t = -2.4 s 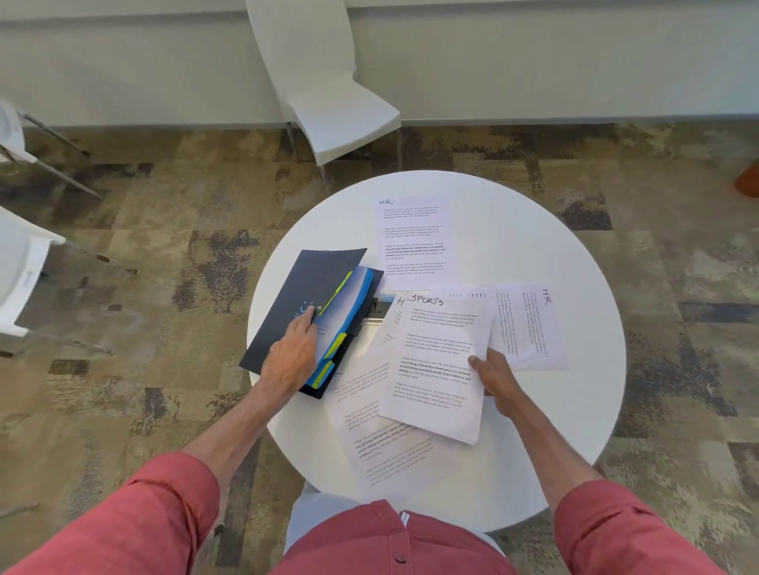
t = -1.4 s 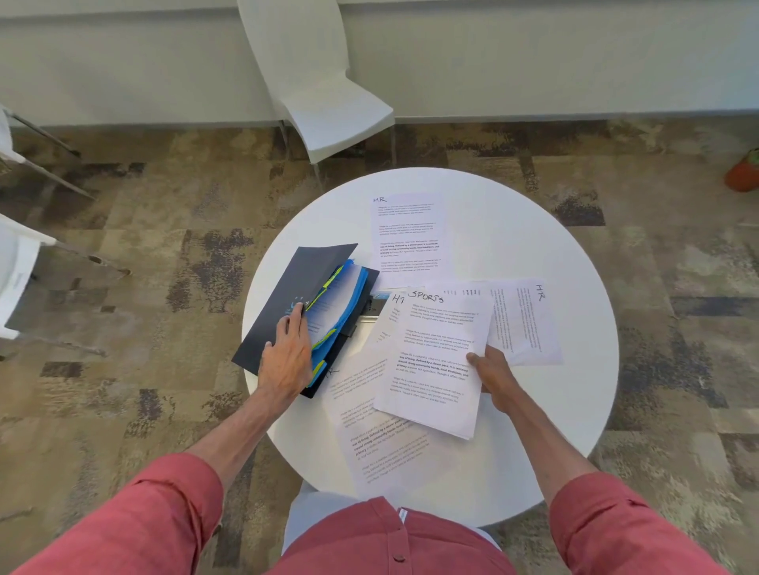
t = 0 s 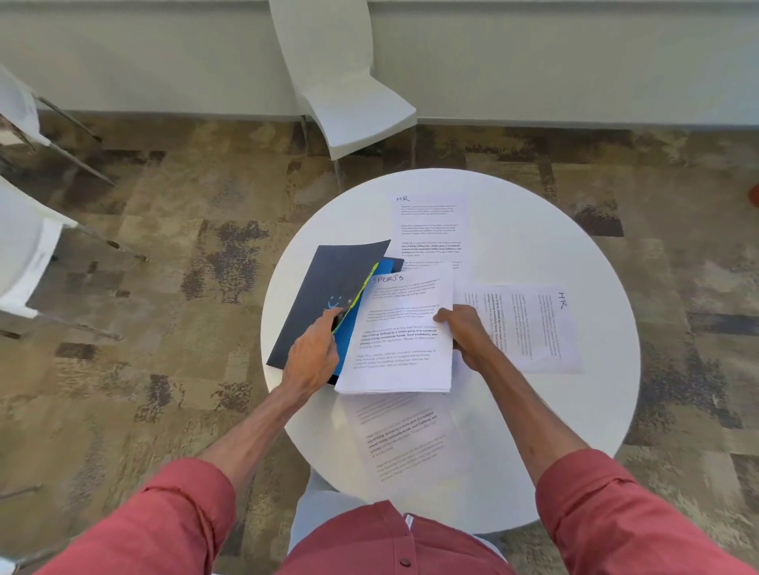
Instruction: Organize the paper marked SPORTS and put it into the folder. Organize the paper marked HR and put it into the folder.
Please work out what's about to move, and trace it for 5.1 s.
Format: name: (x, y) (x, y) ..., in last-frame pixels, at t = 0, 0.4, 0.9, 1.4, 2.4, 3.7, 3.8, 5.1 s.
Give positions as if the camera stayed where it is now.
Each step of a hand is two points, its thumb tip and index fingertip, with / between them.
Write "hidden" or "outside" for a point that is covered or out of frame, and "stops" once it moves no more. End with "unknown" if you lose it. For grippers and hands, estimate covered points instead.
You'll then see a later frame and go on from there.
stack of papers marked SPORTS: (401, 330) (386, 318) (368, 321) (356, 332) hidden hidden hidden hidden
paper sheet marked HR: (401, 429) (401, 429) (401, 429) (401, 429) (401, 429) (451, 413) (452, 410) (365, 380)
paper sheet marked HR: (410, 338) (410, 338) (410, 338) (410, 338) (425, 332) (410, 333) (410, 333) (433, 370)
left hand: (330, 335)/(337, 312) (327, 341)/(339, 316) (328, 342)/(340, 315) (338, 340)/(342, 313) (356, 354)/(357, 328) (358, 383)/(365, 361) (377, 373)/(379, 359) (334, 364)/(341, 356)
right hand: (438, 322)/(431, 317) (417, 315)/(408, 309) (378, 312)/(372, 312) (360, 308)/(360, 313) (442, 368)/(444, 363) (482, 373)/(473, 366) (486, 373)/(477, 365) (442, 388)/(470, 370)

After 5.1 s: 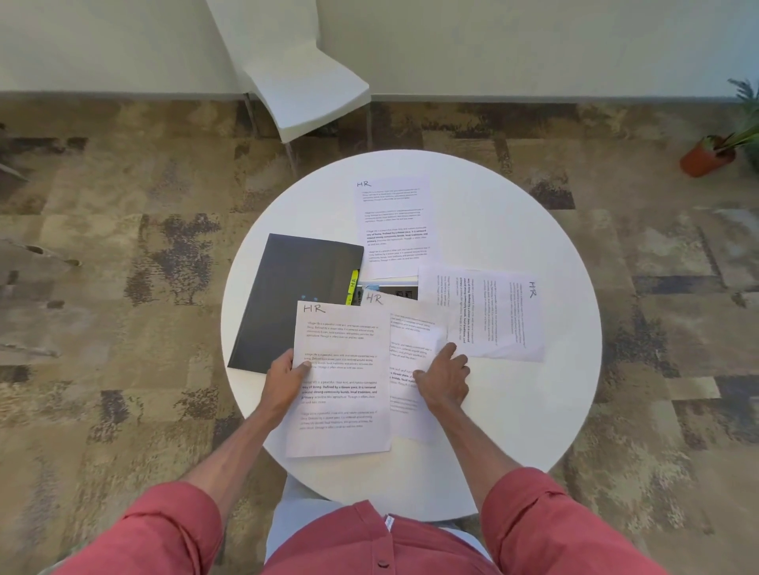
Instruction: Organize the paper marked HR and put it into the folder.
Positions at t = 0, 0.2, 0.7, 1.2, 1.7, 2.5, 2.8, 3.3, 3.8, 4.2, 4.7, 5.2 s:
paper sheet marked HR: (340, 377) (343, 378) (362, 368) (396, 381) hidden hidden hidden hidden hidden hidden hidden hidden
paper sheet marked HR: (409, 362) (410, 367) (475, 324) (431, 338) (410, 352) (377, 353) (380, 357) (386, 356) (388, 350) (357, 343) hidden hidden
paper sheet marked HR: (480, 313) (480, 313) (480, 313) (480, 313) (480, 313) (481, 335) (480, 337) (481, 340) (476, 341) (411, 332) (374, 331) (344, 300)
left hand: (306, 365)/(313, 356) (308, 365)/(315, 356) (326, 359)/(335, 346) (363, 350)/(371, 340) (375, 349)/(376, 330) (342, 352)/(347, 327) (344, 356)/(351, 332) (350, 354)/(357, 332) (357, 350)/(365, 331) (363, 345)/(374, 320) (340, 336)/(345, 314) (310, 308)/(317, 287)
right hand: (419, 378)/(446, 358) (432, 378)/(449, 355) (510, 326)/(503, 315) (461, 345)/(465, 344) (444, 344)/(451, 336) (495, 360)/(488, 349) (478, 359)/(521, 359) (510, 363)/(526, 350) (515, 342)/(513, 344) (447, 340)/(443, 326) (415, 316)/(418, 299) (400, 266)/(441, 259)

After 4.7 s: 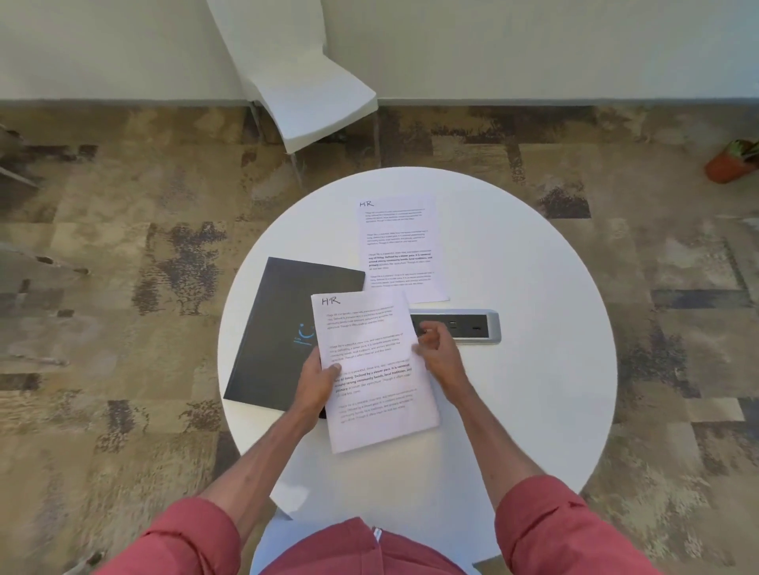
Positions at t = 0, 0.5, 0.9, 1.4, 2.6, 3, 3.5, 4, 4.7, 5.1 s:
paper sheet marked HR: (372, 369) (333, 276) (332, 292) (344, 327) (350, 417) (352, 470) hidden hidden hidden hidden
paper sheet marked HR: (400, 248) (401, 247) (394, 247) (449, 287) (474, 316) (419, 372) (400, 399) (408, 388) (436, 355) (433, 354)
left hand: (337, 372)/(343, 348) (307, 341)/(314, 318) (300, 348)/(306, 325) (310, 359)/(317, 336) (315, 388)/(326, 363) (338, 395)/(351, 370) (356, 407)/(360, 379) (367, 397)/(380, 370) (397, 370)/(391, 345) (389, 367)/(388, 347)
right hand: (416, 350)/(420, 331) (402, 293)/(446, 285) (413, 300)/(433, 293) (464, 341)/(473, 336) (515, 358)/(518, 351) (472, 399)/(469, 394) (441, 425)/(444, 424) (455, 382)/(456, 372) (479, 375)/(497, 349) (475, 376)/(486, 355)

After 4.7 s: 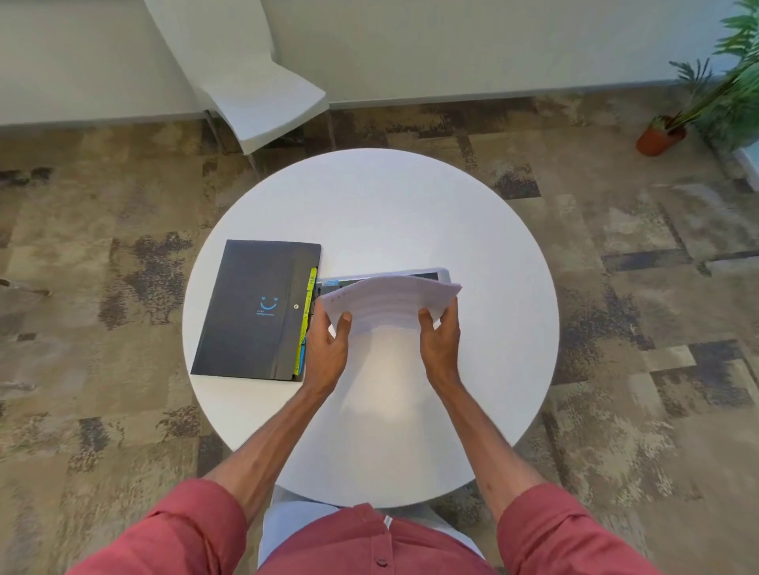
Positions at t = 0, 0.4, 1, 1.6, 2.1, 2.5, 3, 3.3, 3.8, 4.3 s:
paper sheet marked HR: (387, 301) (384, 301) (380, 312) (388, 315) (391, 324) (378, 317) (343, 311) (328, 306) (313, 306) (299, 309)
left hand: (347, 311)/(340, 290) (341, 311)/(340, 296) (337, 316)/(346, 304) (295, 318)/(287, 307) (297, 333)/(279, 309) (264, 325)/(274, 308) (268, 321)/(272, 297) (273, 323)/(275, 299) (277, 322)/(282, 298) (271, 322)/(277, 295)
right hand: (425, 311)/(440, 287) (423, 315)/(432, 296) (417, 297)/(411, 297) (426, 309)/(417, 309) (430, 317)/(421, 319) (415, 311)/(409, 310) (380, 291)/(376, 295) (364, 283)/(370, 289) (334, 293)/(339, 310) (322, 298)/(330, 308)

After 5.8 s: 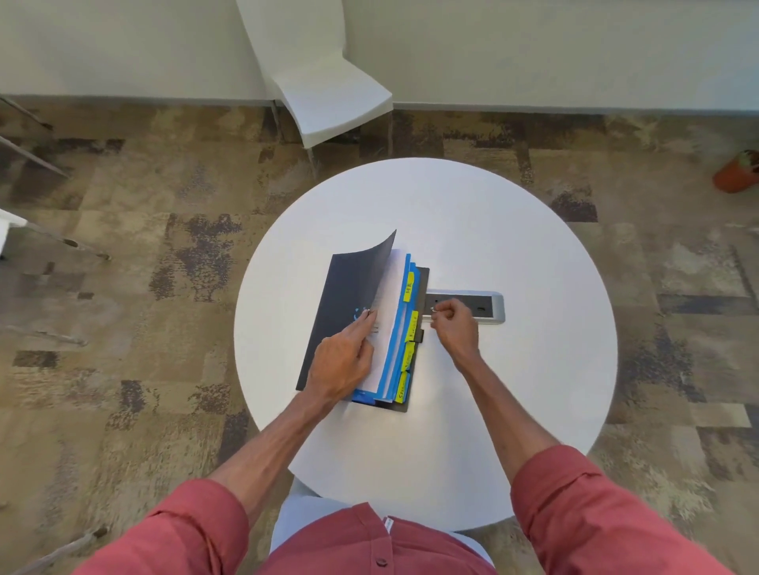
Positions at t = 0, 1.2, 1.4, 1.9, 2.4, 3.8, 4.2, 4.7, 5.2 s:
dark folder with blue dividers: (362, 325) (375, 314) (373, 314) (372, 305) (389, 323) (398, 327) stops
paper sheet marked HR: (382, 320) (367, 305) (365, 306) hidden hidden hidden hidden hidden hidden
left hand: (372, 338)/(371, 311) (351, 319)/(355, 294) (355, 319)/(354, 293) (397, 323)/(368, 281) (409, 365)/(408, 330) (417, 375)/(430, 327) (419, 371)/(428, 327) (420, 368)/(429, 326) (397, 370)/(388, 332)
right hand: (439, 318)/(435, 313) (426, 321)/(425, 301) (418, 313)/(420, 301) (403, 293)/(402, 282) (455, 320)/(448, 313) (440, 331)/(452, 325) (438, 326)/(455, 337) (433, 325)/(457, 336) (427, 354)/(433, 321)

